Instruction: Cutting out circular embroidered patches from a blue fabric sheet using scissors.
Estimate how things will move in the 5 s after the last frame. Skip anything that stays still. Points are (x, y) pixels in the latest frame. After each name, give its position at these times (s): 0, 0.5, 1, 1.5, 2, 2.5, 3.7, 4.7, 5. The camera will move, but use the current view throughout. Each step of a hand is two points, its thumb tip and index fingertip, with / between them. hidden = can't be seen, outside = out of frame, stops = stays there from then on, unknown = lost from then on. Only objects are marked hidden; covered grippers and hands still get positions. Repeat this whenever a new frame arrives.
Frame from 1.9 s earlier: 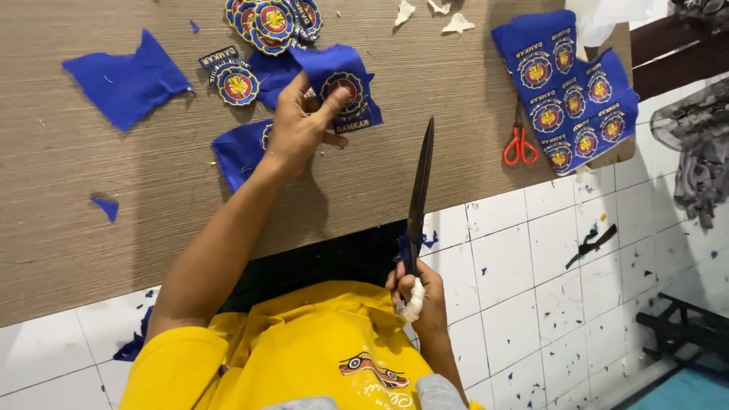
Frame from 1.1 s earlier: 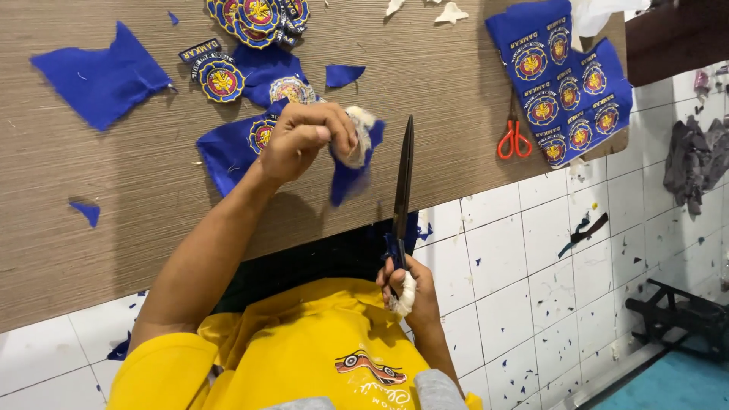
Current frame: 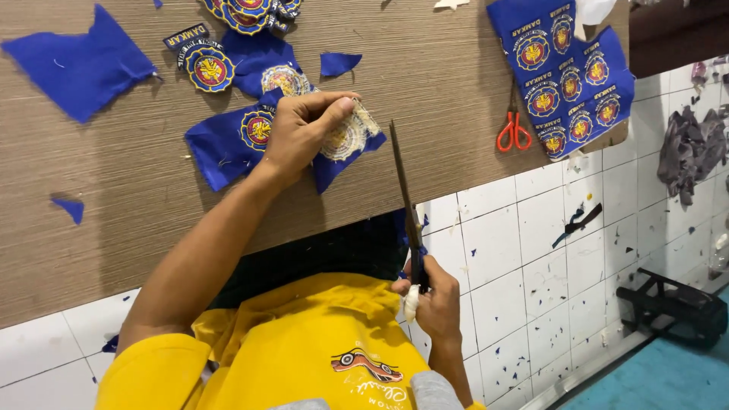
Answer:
large black scissors: (412, 228) (412, 220) (417, 215) (433, 219) (420, 218) (430, 219) (437, 170) (464, 193) (436, 195)
blue fabric piece with embroidered patch: (344, 141) (354, 155) (357, 159) (361, 156) (358, 162) (360, 167) (357, 215) (365, 193) (333, 184)
left hand: (351, 102)/(357, 96) (355, 131)/(363, 91) (359, 137)/(349, 76) (357, 135)/(349, 78) (359, 140)/(354, 84) (360, 149)/(356, 85) (386, 209)/(411, 133) (379, 241)/(377, 227) (342, 217)/(345, 219)
right hand: (389, 283)/(406, 275) (390, 271)/(421, 271) (394, 263)/(429, 264) (406, 261)/(435, 273) (398, 261)/(433, 269) (404, 256)/(425, 261) (391, 210)/(411, 215) (383, 219)/(406, 218) (368, 218)/(383, 226)

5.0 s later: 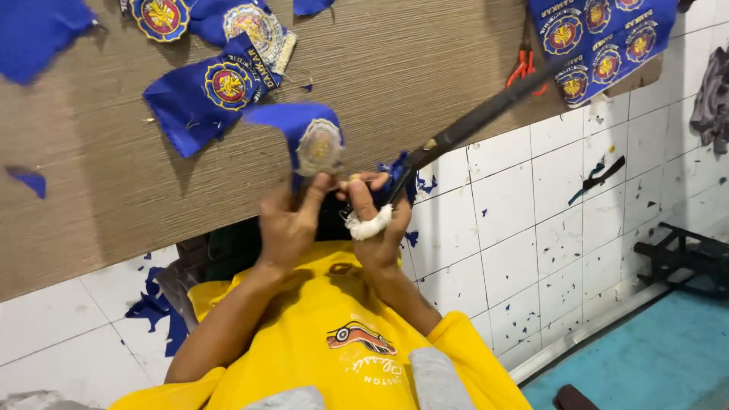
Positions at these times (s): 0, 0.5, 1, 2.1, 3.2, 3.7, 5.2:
large black scissors: (431, 148) (330, 233) (307, 240) (312, 244) (307, 253) (323, 245) (328, 238)
blue fabric piece with embroidered patch: (312, 141) (207, 132) (229, 163) (246, 172) (250, 178) (254, 162) (239, 162)
left hand: (325, 178)/(328, 180) (231, 172)/(227, 169) (227, 203)/(207, 185) (239, 210)/(225, 197) (235, 201)/(226, 202) (236, 189)/(224, 179) (233, 192)/(217, 178)
right hand: (354, 178)/(372, 186) (359, 301)/(346, 278) (356, 311)/(345, 297) (343, 307)/(346, 288) (346, 307)/(340, 300) (343, 318)/(347, 289) (359, 306)/(349, 287)

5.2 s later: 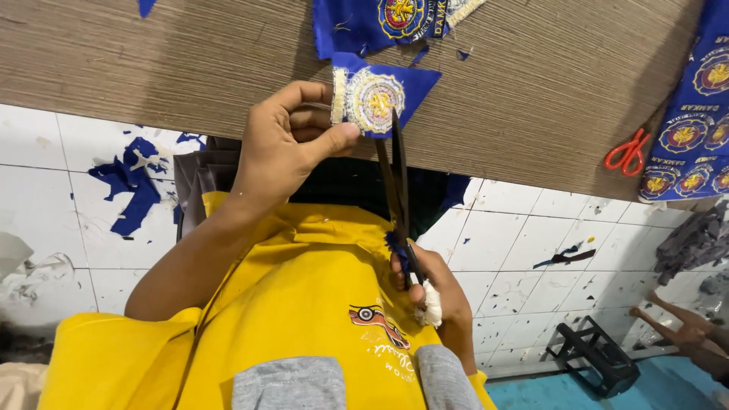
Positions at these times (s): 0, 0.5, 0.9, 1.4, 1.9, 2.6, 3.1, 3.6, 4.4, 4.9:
large black scissors: (400, 216) (387, 209) (384, 206) (383, 207) (384, 208) (386, 209) (391, 209) (385, 214) (392, 217) (395, 212)
blue fabric piece with embroidered patch: (378, 99) (385, 112) (386, 113) (388, 116) (385, 124) (392, 113) (390, 113) (376, 119) (374, 129) (379, 122)
left hand: (357, 127)/(343, 103) (361, 143)/(341, 128) (357, 142)/(320, 133) (359, 147)/(310, 137) (360, 150)/(306, 135) (363, 136)/(338, 117) (368, 138)/(359, 120) (364, 143)/(364, 121) (377, 161)/(363, 141) (389, 160)/(372, 146)
right hand: (413, 300)/(390, 271) (417, 285)/(389, 268) (415, 283)/(387, 265) (411, 282)/(385, 268) (412, 289)/(389, 268) (386, 289)/(383, 260) (396, 289)/(385, 263) (392, 298)/(380, 268) (422, 299)/(381, 271) (413, 296)/(382, 265)

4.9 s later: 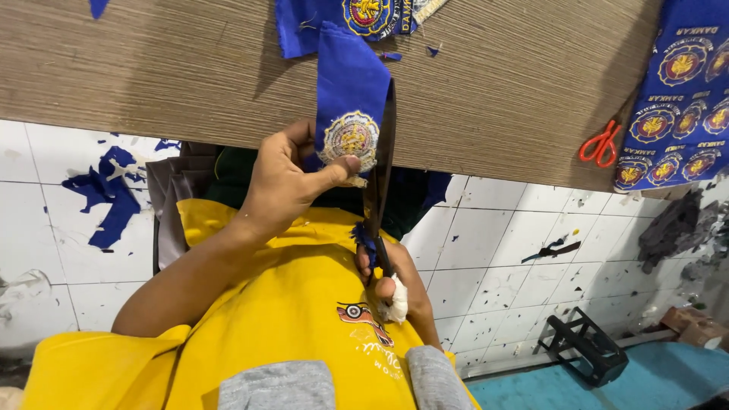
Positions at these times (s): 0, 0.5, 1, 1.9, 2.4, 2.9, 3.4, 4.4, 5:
blue fabric piece with embroidered patch: (350, 121) (348, 120) (343, 122) (348, 124) (345, 122) (337, 127) (331, 133) (333, 140) (335, 142)
left hand: (361, 159)/(345, 145) (355, 156)/(339, 142) (359, 157)/(346, 148) (365, 166)/(356, 162) (361, 158)/(352, 156) (360, 145)/(345, 134) (361, 147)/(348, 128) (361, 151)/(349, 144) (358, 153)/(343, 160)

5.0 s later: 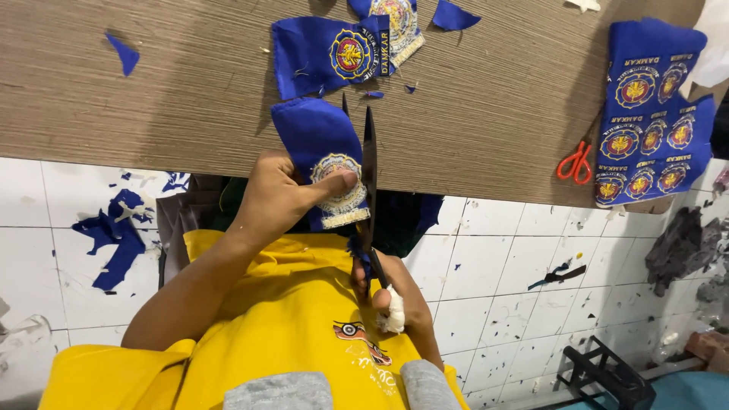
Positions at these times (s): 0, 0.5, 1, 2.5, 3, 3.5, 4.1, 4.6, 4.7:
large black scissors: (366, 230) (366, 232) (367, 232) (369, 231) (365, 228) (366, 223) (365, 225) (380, 238) (383, 245)
blue fabric piece with embroidered patch: (327, 167) (340, 175) (337, 169) (333, 166) (336, 166) (345, 170) (349, 171) (330, 150) (327, 147)
left hand: (348, 176)/(335, 183) (361, 173)/(347, 180) (356, 176)/(348, 172) (353, 182)/(349, 171) (367, 182)/(358, 178) (364, 178)/(364, 175) (367, 179)/(370, 177) (354, 167)/(342, 151) (351, 163)/(335, 145)
right hand: (385, 308)/(356, 281) (375, 304)/(350, 279) (377, 306)/(356, 280) (377, 313)/(361, 285) (375, 303)/(355, 276) (360, 292)/(352, 269) (356, 289)/(352, 267) (394, 297)/(371, 282) (401, 309)/(377, 295)

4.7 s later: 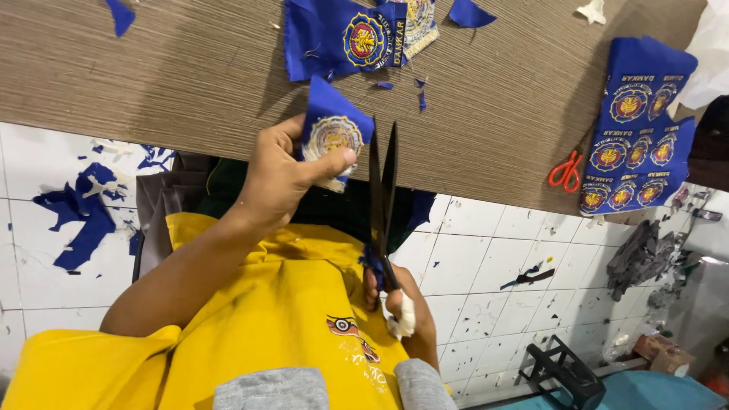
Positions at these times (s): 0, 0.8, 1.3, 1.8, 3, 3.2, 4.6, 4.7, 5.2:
blue fabric piece with embroidered patch: (335, 134) (347, 158) (346, 158) (348, 157) (365, 163) (368, 166) (353, 174) (358, 173) (364, 170)
left hand: (359, 153)/(343, 134) (362, 181)/(354, 164) (363, 182)/(356, 166) (363, 179)/(355, 169) (375, 183)/(359, 192) (382, 184)/(366, 194) (363, 185)/(360, 182) (368, 184)/(365, 182) (364, 179)/(355, 187)
right hand: (396, 304)/(370, 289) (407, 314)/(378, 291) (396, 319)/(377, 294) (397, 317)/(378, 292) (389, 306)/(364, 279) (393, 308)/(363, 277) (398, 318)/(378, 288) (400, 316)/(375, 284) (394, 308)/(365, 278)

